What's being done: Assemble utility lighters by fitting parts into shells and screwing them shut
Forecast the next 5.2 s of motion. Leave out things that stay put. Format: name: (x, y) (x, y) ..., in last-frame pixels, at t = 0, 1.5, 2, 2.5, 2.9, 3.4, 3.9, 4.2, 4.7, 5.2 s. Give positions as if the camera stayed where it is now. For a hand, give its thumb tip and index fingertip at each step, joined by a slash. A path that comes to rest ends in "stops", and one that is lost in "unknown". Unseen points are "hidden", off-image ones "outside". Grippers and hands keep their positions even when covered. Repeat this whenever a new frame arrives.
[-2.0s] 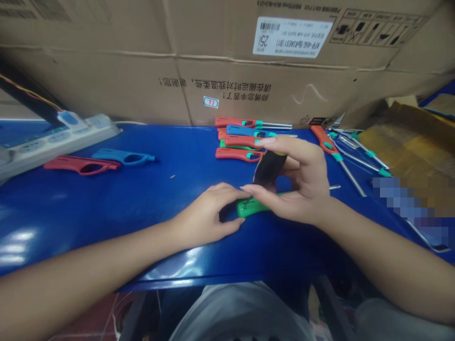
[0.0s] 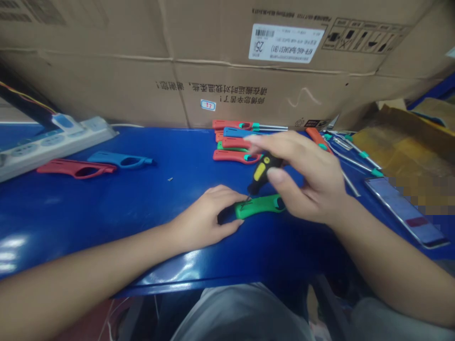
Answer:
black and yellow screwdriver: (262, 172) (262, 171) (268, 176) (263, 173) (261, 173) (269, 176) (262, 177) (266, 180) (257, 191) (255, 181)
green utility lighter: (266, 204) (267, 204) (267, 204) (267, 204) (268, 204) (267, 204) (268, 204) (267, 207) (261, 214) (265, 210)
left hand: (242, 220)/(253, 203) (242, 220)/(252, 204) (242, 221)/(252, 204) (241, 220)/(251, 204) (241, 220)/(252, 204) (243, 221)/(251, 205) (243, 221)/(252, 204) (242, 220)/(251, 207) (245, 223)/(249, 215) (246, 223)/(254, 212)
right hand: (264, 180)/(243, 148) (277, 167)/(243, 145) (262, 187)/(249, 163) (280, 171)/(244, 153) (276, 169)/(244, 153) (261, 188)/(249, 164) (269, 180)/(241, 153) (258, 192)/(245, 166) (253, 201)/(236, 185) (259, 187)/(238, 168)

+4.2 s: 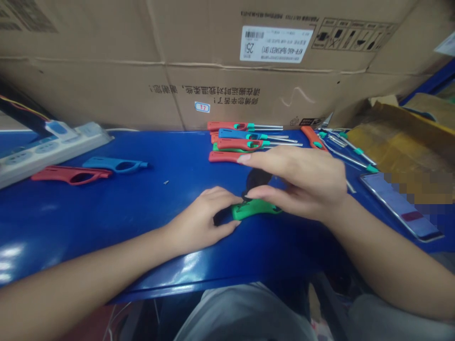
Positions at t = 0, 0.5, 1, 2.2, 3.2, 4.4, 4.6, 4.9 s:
black and yellow screwdriver: (257, 180) (249, 192) (248, 182) (323, 141) (315, 151) hidden hidden hidden
green utility lighter: (263, 207) (257, 215) (260, 210) (268, 203) (244, 132) (245, 127) stops
blue lighter shell half: (114, 163) (114, 163) (114, 163) (114, 163) (114, 163) (114, 163) (109, 157) (133, 124)
blue lighter shell half: (114, 167) (114, 167) (114, 167) (114, 167) (114, 167) (114, 167) (107, 159) (124, 119)
left hand: (239, 221)/(247, 208) (241, 223)/(246, 215) (242, 224)/(250, 212) (240, 220)/(250, 200) (223, 135)/(228, 129) (139, 167)/(124, 155) (140, 169)/(125, 167) (152, 145)/(151, 148)
right hand: (250, 193)/(235, 168) (244, 202)/(227, 186) (251, 188)/(228, 170) (319, 145)/(312, 140) (309, 161)/(303, 152) (290, 158)/(279, 158) (288, 160)/(276, 159) (286, 159)/(274, 159)

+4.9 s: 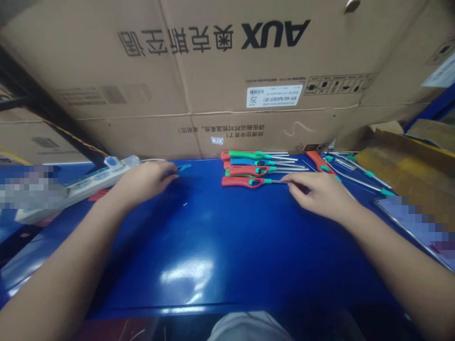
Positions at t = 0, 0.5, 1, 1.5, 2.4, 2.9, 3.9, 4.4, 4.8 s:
blue lighter shell half: (176, 170) (231, 207) (253, 207) (254, 200) (254, 204) (253, 206) (251, 199) stops
blue lighter shell half: (176, 171) (231, 210) (253, 211) (254, 212) (257, 234) (254, 224) (262, 225) stops
left hand: (178, 173)/(176, 175) (249, 237)/(249, 236) (238, 216)/(241, 196) (237, 216)/(240, 195) (244, 233)/(250, 215) (237, 220)/(244, 214) (244, 238)/(247, 222) (243, 235)/(245, 220) (240, 232)/(240, 220)
right hand: (291, 184)/(281, 183) (260, 240)/(256, 234) (277, 217)/(278, 215) (276, 200)/(276, 200) (276, 222)/(270, 209) (275, 219)/(268, 216) (317, 169)/(309, 163) (353, 180)/(352, 177) (334, 155)/(339, 153)

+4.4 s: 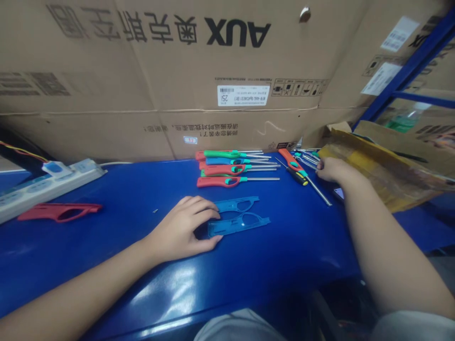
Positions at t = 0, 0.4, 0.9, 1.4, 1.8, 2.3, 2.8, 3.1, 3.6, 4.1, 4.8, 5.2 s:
blue lighter shell half: (237, 224) (235, 223) (224, 220) (230, 218) stops
metal nozzle tube with white wires: hidden (306, 144) (257, 185) (246, 198) (246, 205) (248, 202) (246, 215) (248, 214) stops
left hand: (219, 237)/(221, 221) (217, 234)/(216, 222) (206, 230)/(206, 219) (216, 219)/(221, 212) (218, 220)/(221, 218) (221, 220)/(224, 217) (220, 215)/(224, 211) (220, 217)/(229, 212) (223, 229)/(229, 211) (221, 228)/(226, 214) (223, 228)/(224, 218) (221, 228)/(226, 210)
right hand: (317, 174)/(316, 171) (301, 152)/(304, 150) (254, 189)/(259, 196) (244, 201)/(238, 202) (245, 208)/(243, 209) (248, 207)/(244, 206) (247, 217)/(246, 222) (250, 216)/(250, 220) (251, 217)/(255, 222) (252, 217)/(257, 222) (250, 218)/(252, 223) (248, 218)/(249, 220)

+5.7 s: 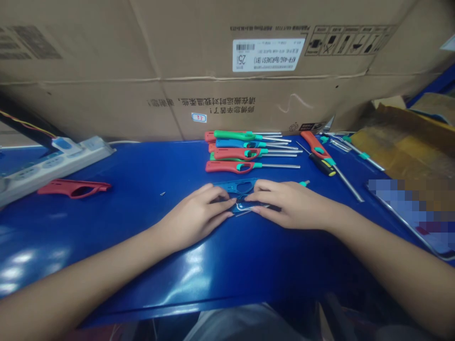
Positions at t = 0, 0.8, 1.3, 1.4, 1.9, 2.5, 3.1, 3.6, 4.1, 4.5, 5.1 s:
metal nozzle tube with white wires: (262, 206) (269, 200) (270, 201) (270, 201) (267, 200) (267, 201) (268, 202) (263, 201) stops
right hand: (255, 211)/(245, 203) (267, 204)/(266, 201) (276, 199)/(274, 204) (276, 199)/(274, 204) (271, 199)/(271, 202) (270, 201)/(273, 205) (269, 207)/(258, 202) (251, 205)/(252, 204) (252, 206)/(249, 206) (251, 202)/(250, 206) (250, 202)/(249, 205)

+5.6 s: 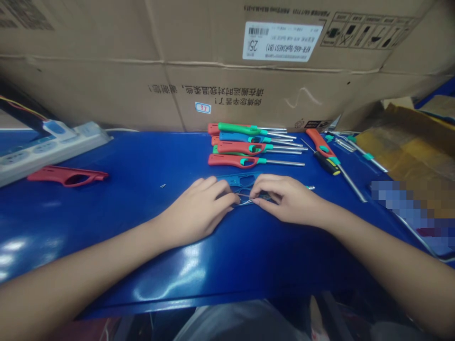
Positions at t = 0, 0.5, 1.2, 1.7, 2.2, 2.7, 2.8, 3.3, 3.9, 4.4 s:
left hand: (231, 209)/(236, 205) (232, 208)/(242, 202) (232, 209)/(237, 205) (235, 220)/(241, 214) (235, 222)/(241, 216) (235, 222)/(245, 213) (235, 222)/(248, 213) stops
right hand: (255, 200)/(250, 201) (257, 204)/(253, 202) (256, 205)/(250, 201) (252, 211)/(249, 212) (254, 207)/(253, 209) (257, 208)/(251, 209) (257, 208)/(251, 211) (259, 209)/(254, 210) (256, 205)/(254, 208) (256, 204)/(254, 207)

